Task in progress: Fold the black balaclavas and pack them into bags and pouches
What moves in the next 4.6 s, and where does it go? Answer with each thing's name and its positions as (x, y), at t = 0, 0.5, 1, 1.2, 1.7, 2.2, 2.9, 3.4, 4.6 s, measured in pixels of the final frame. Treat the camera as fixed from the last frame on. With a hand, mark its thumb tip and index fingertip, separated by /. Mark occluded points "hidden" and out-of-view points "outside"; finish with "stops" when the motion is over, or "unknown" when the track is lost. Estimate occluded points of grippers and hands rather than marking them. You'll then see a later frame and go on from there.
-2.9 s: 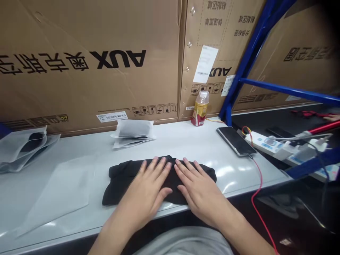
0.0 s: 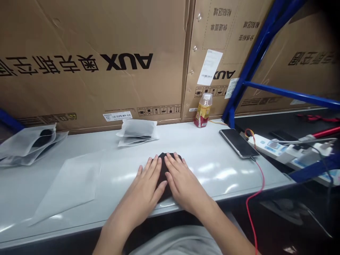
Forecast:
black balaclava with white logos: (165, 176) (163, 177) (162, 177) (167, 172) (166, 186) (171, 168) (163, 175) (163, 172) (142, 198)
frosted zip bag: (69, 186) (69, 186) (125, 179) (135, 183) (134, 170) (145, 177) (142, 174) (143, 174) (141, 183)
left hand: (163, 183)/(162, 160) (109, 166)/(100, 158) (133, 178)/(127, 187) (138, 174)/(132, 185) (133, 168)/(130, 179) (148, 172)/(142, 185) (148, 172)/(148, 181) (152, 175)/(150, 185) (120, 206)/(142, 180)
right hand: (167, 175)/(162, 159) (168, 176)/(164, 159) (165, 182)/(152, 166) (151, 189)/(140, 179) (158, 223)/(155, 176) (183, 182)/(173, 153) (165, 191)/(153, 167) (151, 185)/(141, 171) (151, 208)/(149, 180)

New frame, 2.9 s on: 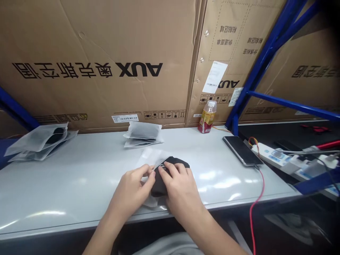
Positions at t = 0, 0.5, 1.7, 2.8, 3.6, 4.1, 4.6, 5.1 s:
black balaclava with white logos: (169, 177) (169, 174) (149, 197) (156, 173) (155, 172) (159, 174) stops
frosted zip bag: (150, 174) (151, 174) (149, 183) (156, 171) (154, 172) (156, 176) (162, 175) (162, 173)
left hand: (155, 173)/(155, 182) (159, 175)/(156, 185) (128, 203)/(150, 180) (140, 186)/(143, 179) (152, 188)/(156, 182) (160, 176)/(165, 156) (162, 181)/(160, 160) (150, 182)/(158, 166)
right hand: (170, 192)/(159, 168) (157, 186)/(148, 172) (157, 207)/(156, 180) (179, 181)/(171, 182) (183, 180)/(174, 180) (152, 171)/(154, 155) (164, 173)/(162, 159) (145, 207)/(144, 212)

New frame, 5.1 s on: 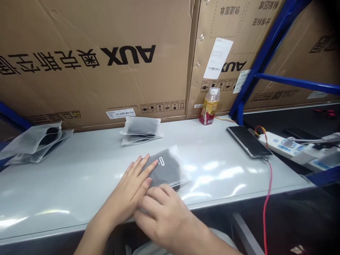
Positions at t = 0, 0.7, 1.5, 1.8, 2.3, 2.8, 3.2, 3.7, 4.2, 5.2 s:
black balaclava with white logos: (161, 172) (162, 176) (142, 130) (145, 119) (140, 120) (140, 120) (140, 120) (140, 120) (143, 120) (162, 179)
frosted zip bag: (161, 172) (163, 176) (145, 130) (146, 119) (140, 120) (140, 120) (140, 120) (140, 120) (143, 120) (160, 188)
left hand: (149, 181)/(157, 163) (150, 181)/(159, 164) (118, 148)/(135, 125) (142, 126)/(149, 119) (172, 195)/(175, 172) (172, 191)/(176, 167) (173, 193)/(176, 168) (167, 191)/(173, 168) (121, 127)/(134, 122) (165, 185)/(169, 163)
right hand: (142, 211)/(143, 216) (203, 172)/(204, 177) (198, 174)/(193, 164) (200, 174)/(194, 163) (180, 191)/(176, 165) (178, 191)/(174, 165) (179, 189)/(174, 165) (179, 190)/(175, 166) (181, 190)/(177, 165) (183, 188)/(179, 170)

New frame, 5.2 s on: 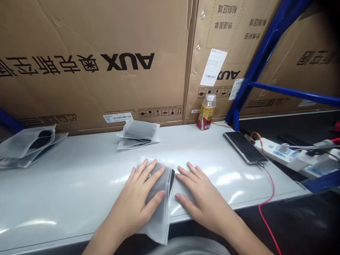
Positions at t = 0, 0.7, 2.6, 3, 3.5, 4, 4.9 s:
black balaclava with white logos: (158, 187) (160, 190) (179, 179) (171, 172) (166, 174) (175, 186) (177, 183)
frosted zip bag: (155, 197) (157, 199) (69, 189) stops
left hand: (161, 193)/(166, 170) (162, 202)/(173, 178) unknown
right hand: (180, 196)/(176, 177) (171, 220)/(173, 225) (177, 187)/(171, 174) (192, 162)/(192, 159) (195, 177)/(186, 157) (215, 187)/(214, 196) (198, 192)/(192, 165)

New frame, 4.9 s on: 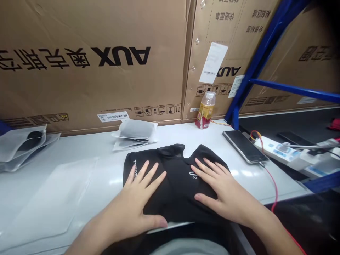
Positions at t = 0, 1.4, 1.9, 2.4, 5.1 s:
black balaclava with white logos: (175, 186) (177, 150) stops
frosted zip bag: (137, 130) (153, 172) (152, 185) (164, 196) (71, 189)
black fabric face covering: (137, 130) (152, 173) (151, 186) (162, 196) (177, 154)
left hand: (165, 224)/(167, 174) (136, 213)/(153, 205) unknown
right hand: (197, 196)/(191, 167) (163, 197)/(160, 199) (183, 172)/(180, 176) (189, 193)/(192, 194) (183, 147)/(182, 141)

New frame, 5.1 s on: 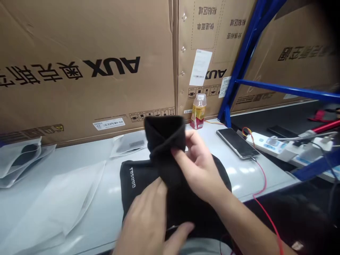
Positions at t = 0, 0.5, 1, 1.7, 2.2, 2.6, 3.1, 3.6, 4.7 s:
black fabric face covering: (169, 156) (177, 170) (180, 214) (173, 198) (171, 198) (170, 196) (172, 196) (174, 197) (169, 196)
left hand: (177, 219)/(169, 181) (125, 185)/(133, 178) unknown
right hand: (173, 149)/(172, 143) (227, 142)/(231, 131) (226, 167)/(226, 176) (204, 147)/(198, 141) (191, 171)/(181, 160) (192, 183)/(190, 159) (195, 181)/(190, 162) (196, 176)/(193, 160) (200, 179)/(187, 165)

